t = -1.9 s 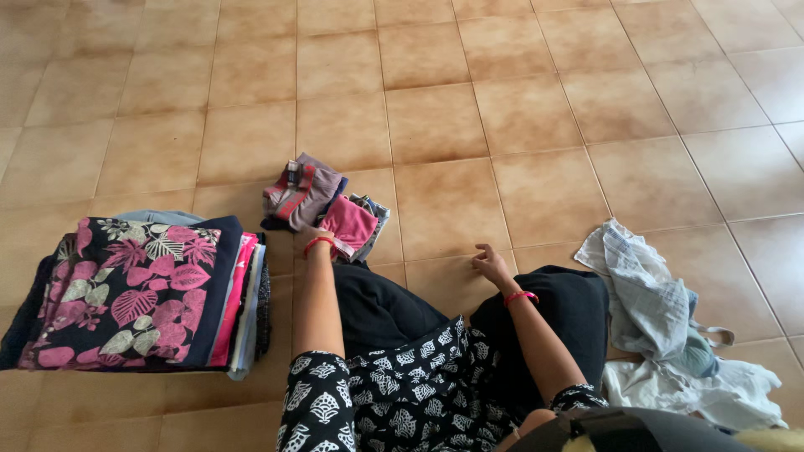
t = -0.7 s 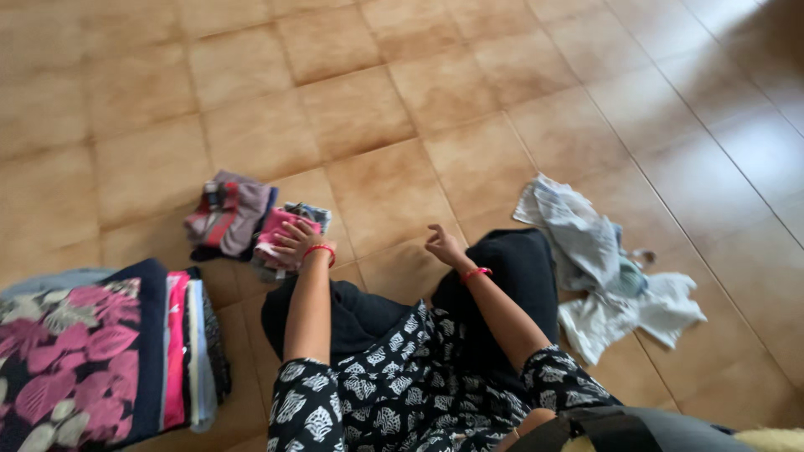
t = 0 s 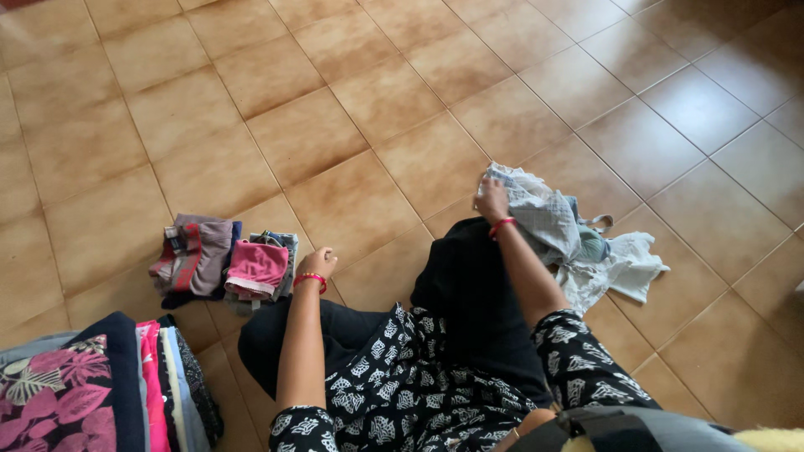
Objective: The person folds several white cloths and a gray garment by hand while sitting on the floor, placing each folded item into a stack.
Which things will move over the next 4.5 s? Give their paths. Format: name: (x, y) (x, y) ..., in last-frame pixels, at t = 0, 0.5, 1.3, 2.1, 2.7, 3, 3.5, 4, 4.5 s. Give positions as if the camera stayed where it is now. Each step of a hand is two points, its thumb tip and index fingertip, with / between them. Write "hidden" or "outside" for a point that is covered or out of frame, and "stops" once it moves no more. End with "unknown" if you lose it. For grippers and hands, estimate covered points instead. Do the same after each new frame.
white cloth with blue stripes: (545, 217) (535, 222) (505, 203) (421, 236) (387, 247) (373, 199) (367, 168) (364, 199) (367, 205)
left hand: (338, 257)/(331, 248) (342, 263)/(334, 253) (371, 245)/(366, 230) (357, 243)/(355, 239) (277, 243)/(279, 236) (252, 163)/(248, 166) (284, 229)/(282, 222) (307, 260)/(305, 252) (309, 274)/(310, 266)
right hand: (471, 194)/(478, 177) (542, 199)/(555, 179) (482, 167)/(474, 159) (457, 193)/(450, 186) (475, 194)/(478, 190) (452, 109)/(459, 105) (460, 163)/(458, 162) (444, 221)/(444, 213) (454, 223)/(453, 221)

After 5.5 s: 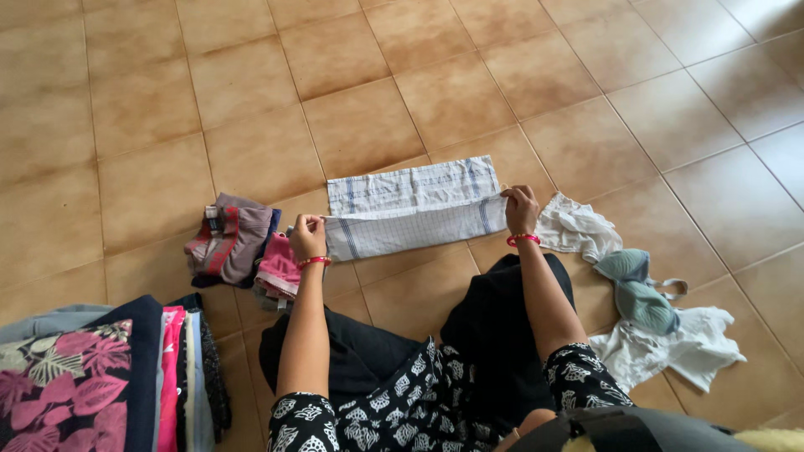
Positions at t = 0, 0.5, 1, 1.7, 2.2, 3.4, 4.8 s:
white cloth with blue stripes: (413, 211) (411, 193) (415, 198) (414, 203) (418, 205) (429, 218) (427, 229)
left hand: (318, 217)/(315, 220) (332, 192)/(321, 177) (356, 239)/(349, 229) (353, 248)/(345, 246) (345, 250)/(346, 249) (349, 244)/(343, 246) (350, 243)/(340, 242)
right hand: (513, 192)/(506, 191) (492, 178)/(493, 167) (513, 194)/(511, 193) (504, 213)/(507, 213) (506, 208)/(512, 209) (525, 205)/(528, 202) (516, 213)/(517, 206)

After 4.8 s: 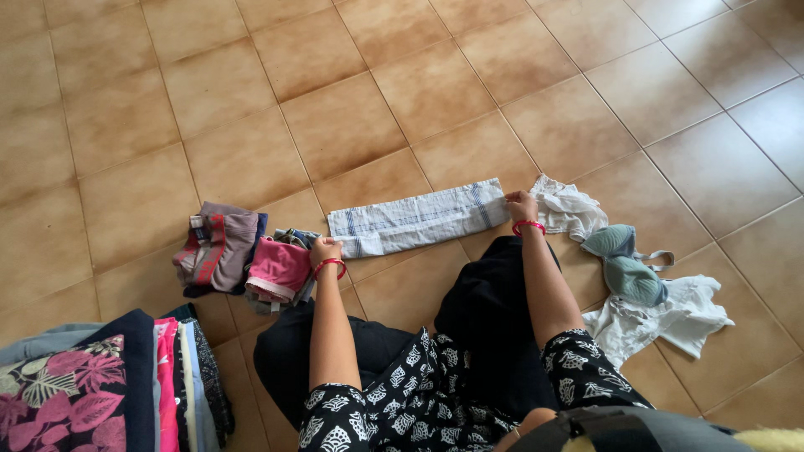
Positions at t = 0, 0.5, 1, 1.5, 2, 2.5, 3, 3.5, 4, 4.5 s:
white cloth with blue stripes: (418, 220) (418, 219) (420, 217) (420, 216) (420, 217) (420, 218) (421, 217) (420, 218) (421, 214) (417, 201)
left hand: (343, 238)/(333, 237) (344, 233)/(340, 240) (344, 232)/(340, 240) (343, 231)/(340, 239) (344, 231)/(341, 239) (345, 231)/(341, 239) (345, 232)/(342, 240) (345, 231)/(341, 239) (327, 221)/(324, 230) (296, 214)/(295, 210)
right hand: (505, 199)/(506, 192) (501, 199)/(505, 197) (504, 200)/(507, 196) (504, 201)/(507, 199) (503, 205)/(508, 200) (501, 206)/(504, 200) (504, 207)/(508, 199) (506, 200)/(512, 203) (513, 180)/(515, 184) (540, 174)/(541, 175)

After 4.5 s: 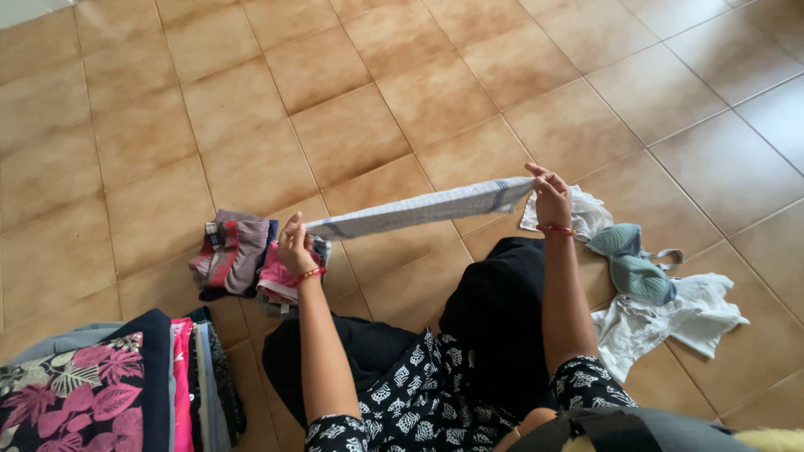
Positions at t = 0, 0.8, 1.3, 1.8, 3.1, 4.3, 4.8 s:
white cloth with blue stripes: (418, 210) (405, 206) (420, 203) (419, 238) (420, 227) (425, 232) (429, 254)
left hand: (302, 224)/(301, 220) (299, 192)/(299, 197) (341, 231)/(338, 230) (340, 257)/(341, 257) (349, 250)/(346, 244) (341, 244)/(339, 246) (355, 249)/(341, 248)
right hand: (538, 180)/(539, 182) (510, 149)/(512, 141) (512, 196)/(509, 188) (510, 210)/(511, 208) (506, 203)/(509, 201) (499, 201)/(499, 201) (493, 217)/(512, 203)

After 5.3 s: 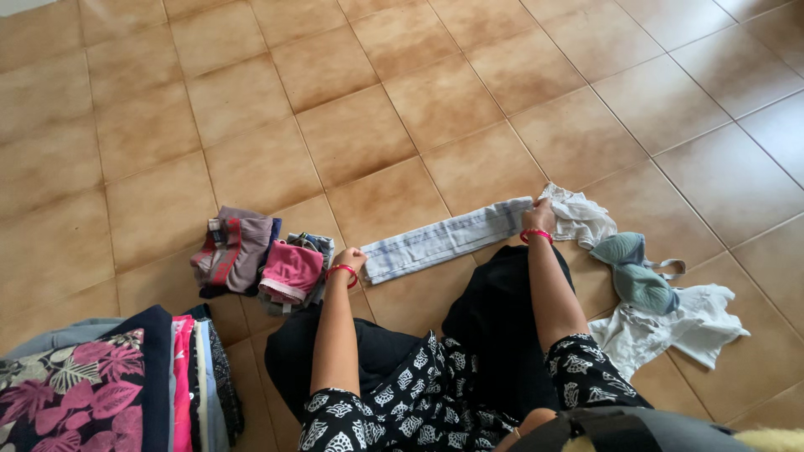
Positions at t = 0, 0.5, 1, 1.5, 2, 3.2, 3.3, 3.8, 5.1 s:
white cloth with blue stripes: (446, 240) (427, 248) (415, 249) (413, 251) (410, 253) (408, 255) (408, 253) (410, 254) (406, 266)
left hand: (371, 252)/(365, 252) (386, 225)/(405, 236) (404, 246)/(400, 247) (379, 263)/(379, 260) (376, 263)/(370, 259) (376, 264)/(371, 268) (399, 258)/(398, 256) (422, 248)/(411, 233) (392, 260)/(387, 256)
right hand: (527, 210)/(536, 203) (450, 223)/(454, 208) (445, 221)/(450, 210) (454, 223)/(457, 213) (451, 247)/(438, 231) (452, 248)/(439, 229) (450, 243)/(443, 226) (445, 242)/(452, 232) (423, 255)/(420, 244)

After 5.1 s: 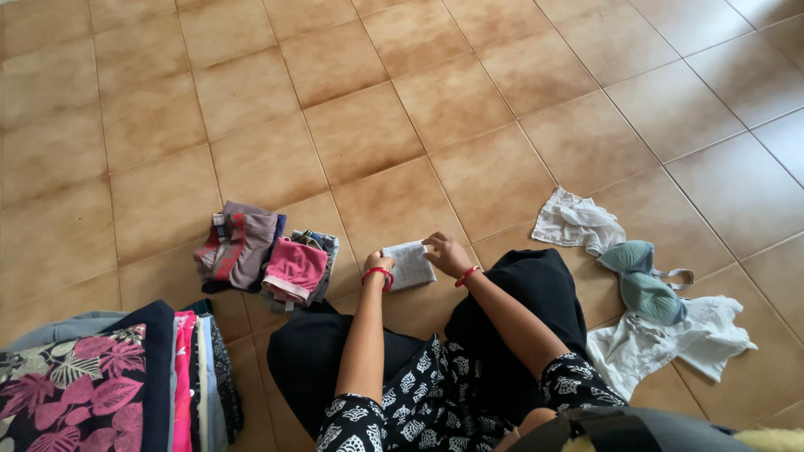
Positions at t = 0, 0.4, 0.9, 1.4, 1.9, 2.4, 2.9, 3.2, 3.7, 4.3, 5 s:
white cloth with blue stripes: (408, 265) (406, 265) (411, 264) (406, 263) (409, 264) (389, 249) (310, 254) (305, 250) (301, 254) (297, 257) (293, 260)
left hand: (394, 259)/(389, 255) (385, 262)/(375, 257) (401, 272)/(399, 254) (399, 267)/(370, 262) (401, 266)/(386, 265) (379, 240)/(369, 230) (286, 258)/(294, 251) (288, 260)/(292, 255) (290, 257)/(287, 257) (342, 254)/(300, 241) (373, 253)/(357, 227)
right hand: (426, 255)/(424, 244) (424, 278)/(411, 254) (426, 275)/(414, 251) (424, 259)/(425, 237) (418, 254)/(419, 257) (425, 240)/(428, 245) (424, 247)/(428, 245) (428, 249)/(430, 246) (429, 248)/(431, 245) (427, 250)/(429, 246) (511, 221)/(519, 227)

